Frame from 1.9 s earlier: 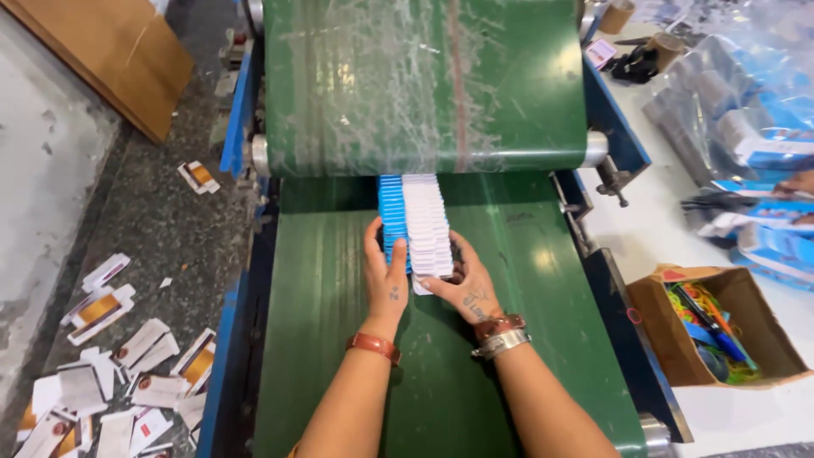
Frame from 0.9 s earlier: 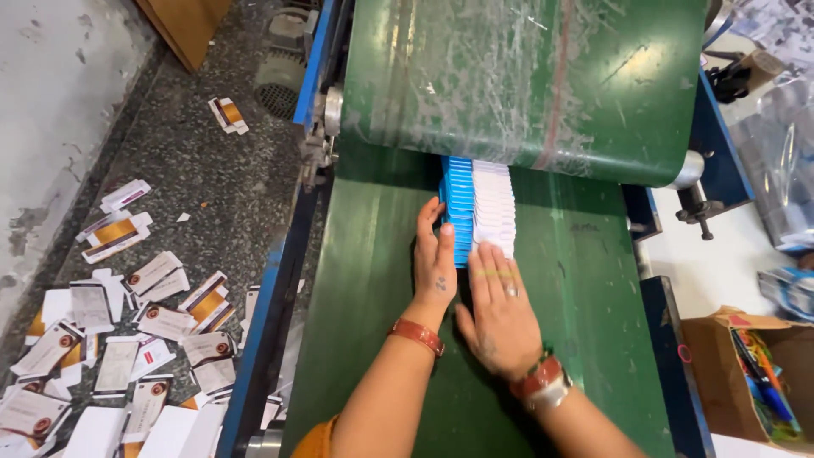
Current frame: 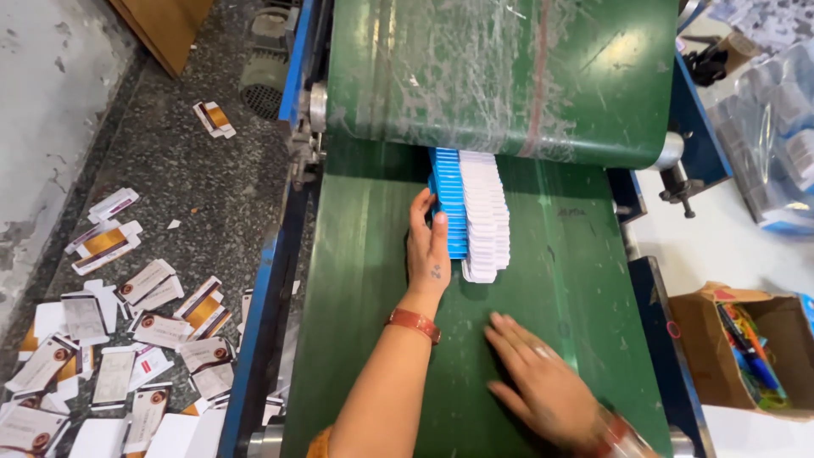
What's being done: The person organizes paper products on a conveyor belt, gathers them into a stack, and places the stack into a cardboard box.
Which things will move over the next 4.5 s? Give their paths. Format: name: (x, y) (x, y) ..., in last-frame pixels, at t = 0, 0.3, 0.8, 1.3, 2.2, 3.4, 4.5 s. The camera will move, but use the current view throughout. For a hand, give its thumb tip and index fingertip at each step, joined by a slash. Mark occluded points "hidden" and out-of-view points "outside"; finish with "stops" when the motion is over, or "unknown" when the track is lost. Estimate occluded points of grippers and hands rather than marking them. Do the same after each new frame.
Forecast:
left hand: (442, 214)/(429, 190) (442, 214)/(432, 190) (440, 215)/(428, 193) (447, 207)/(431, 187) (451, 197)/(438, 176) (448, 201)/(431, 179) (446, 217)/(426, 177)
right hand: (495, 388)/(493, 329) outside outside outside (503, 205)/(492, 192) (493, 207)/(489, 190) (499, 231)/(496, 189)

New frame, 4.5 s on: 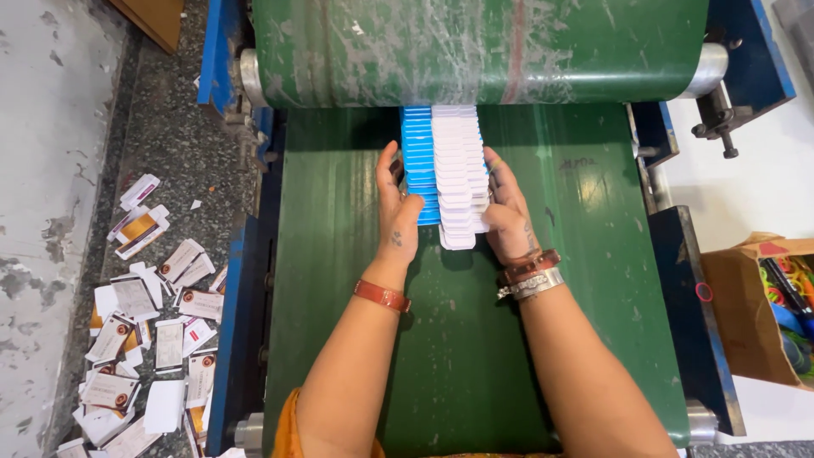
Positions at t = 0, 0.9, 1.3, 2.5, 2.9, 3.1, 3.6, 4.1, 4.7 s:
right hand: (482, 205)/(479, 149) (481, 203)/(479, 154) (492, 201)/(478, 152) (486, 206)/(478, 152) (489, 191)/(479, 153) (488, 205)/(478, 153) (486, 185)/(480, 156) stops

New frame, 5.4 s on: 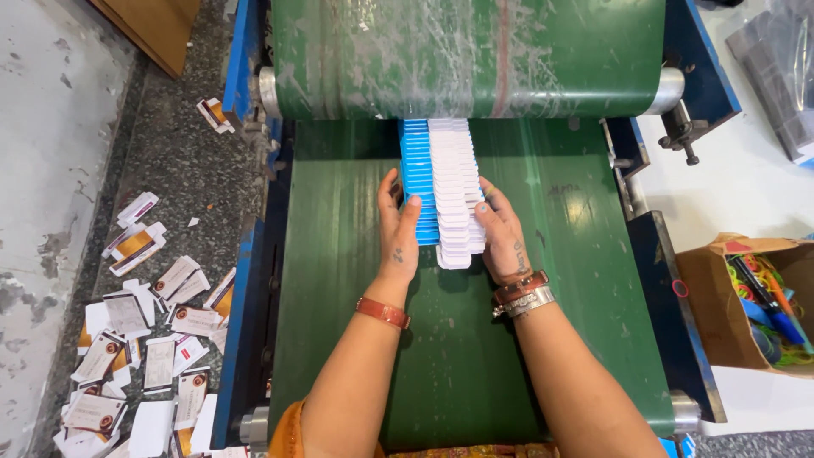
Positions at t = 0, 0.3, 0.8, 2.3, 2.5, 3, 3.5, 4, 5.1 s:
left hand: (416, 199)/(396, 171) (416, 200)/(396, 173) (416, 201)/(397, 174) (417, 208)/(398, 180) (418, 208)/(398, 181) (417, 209)/(397, 181) (424, 175)/(405, 160) (431, 185)/(407, 157) (424, 195)/(401, 167)
right hand: (481, 205)/(472, 178) (480, 206)/(472, 180) (481, 207)/(471, 181) (488, 209)/(473, 187) (489, 210)/(474, 187) (489, 211)/(474, 188) (486, 184)/(477, 169) (473, 186)/(473, 165) (469, 193)/(469, 172)

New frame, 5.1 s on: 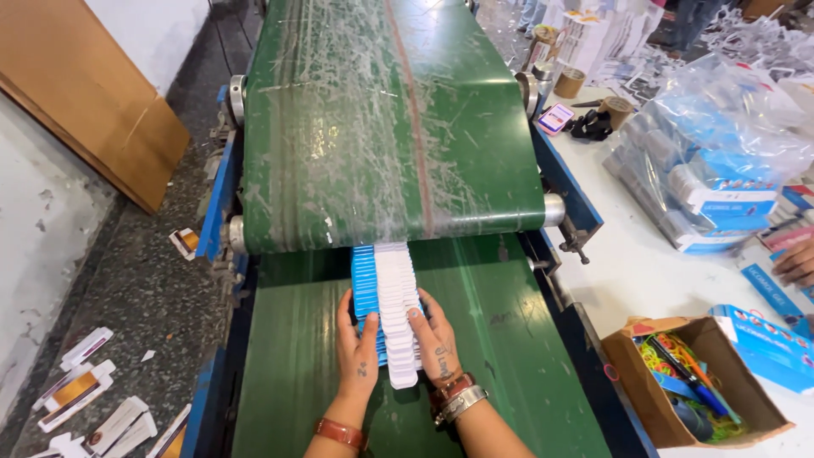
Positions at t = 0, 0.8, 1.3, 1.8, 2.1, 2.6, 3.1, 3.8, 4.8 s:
left hand: (374, 315)/(354, 291) (373, 317)/(353, 293) (374, 319)/(352, 296) (374, 322)/(352, 298) (375, 322)/(353, 298) (377, 324)/(356, 299) (377, 326)/(356, 300) (376, 328)/(355, 303) (376, 332)/(356, 307)
right hand: (413, 310)/(414, 290) (411, 312)/(414, 292) (413, 316)/(414, 296) (416, 318)/(416, 298) (417, 318)/(416, 298) (417, 320)/(417, 299) (417, 322)/(418, 301) (416, 325)/(415, 303) (419, 329)/(418, 307)

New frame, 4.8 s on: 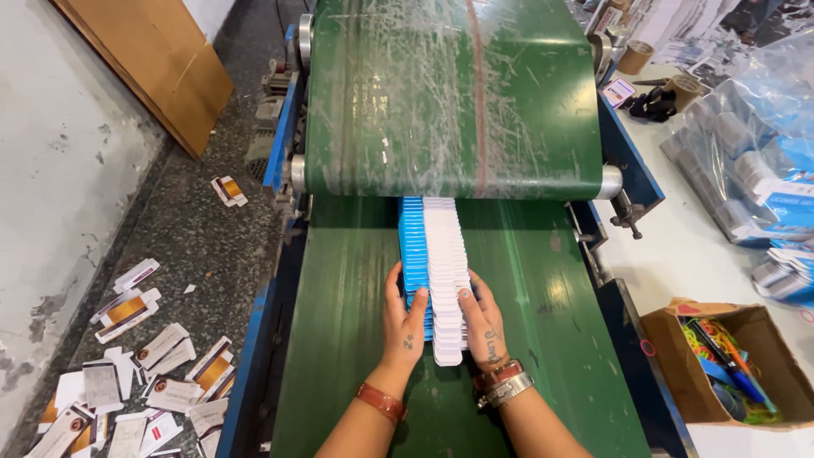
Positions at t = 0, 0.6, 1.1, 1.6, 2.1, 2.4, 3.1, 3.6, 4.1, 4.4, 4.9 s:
left hand: (423, 289)/(403, 263) (412, 268)/(408, 261) (421, 246)/(398, 230) (416, 262)/(399, 236) (417, 264)/(400, 239) stops
right hand: (464, 291)/(462, 271) (470, 274)/(450, 261) (467, 244)/(459, 237) (458, 260)/(455, 241) (459, 265)/(458, 244) (459, 266)/(459, 246) (460, 269)/(459, 248) stops

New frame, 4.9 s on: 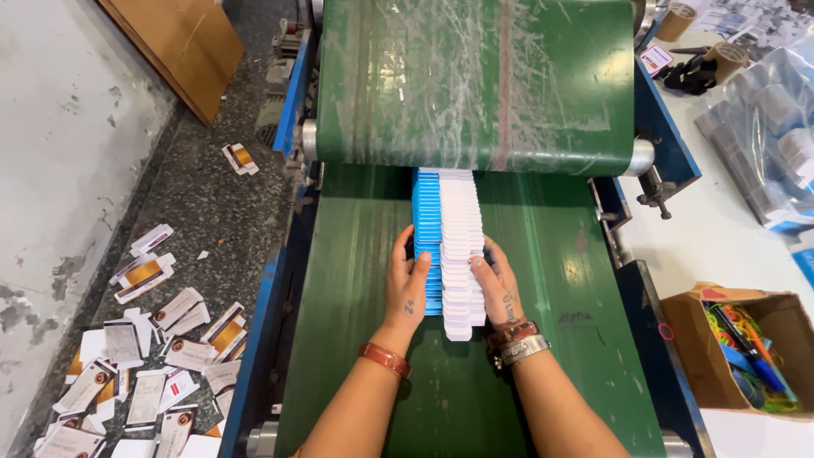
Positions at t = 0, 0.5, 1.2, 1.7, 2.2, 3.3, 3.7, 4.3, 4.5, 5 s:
stack of blue and white flat cartons: (449, 251) (452, 260) (469, 271) (465, 303) (488, 362) (506, 342) (468, 317) (448, 318) (436, 302) (484, 383)
left hand: (427, 253)/(415, 227) (408, 243)/(417, 232) (437, 195)/(444, 203) (445, 235)/(429, 239) (466, 319)/(447, 290) (484, 362)/(504, 283) (449, 343)/(481, 262) (445, 342)/(450, 285) (428, 320)/(411, 265) (442, 402)/(483, 389)
right hand: (475, 259)/(474, 236) (484, 251)/(465, 238) (475, 191)/(462, 204) (478, 241)/(464, 251) (502, 320)/(486, 308) (569, 363)/(540, 329) (559, 301)/(576, 262) (535, 303)/(530, 271) (620, 328)/(592, 309) (561, 351)/(537, 352)

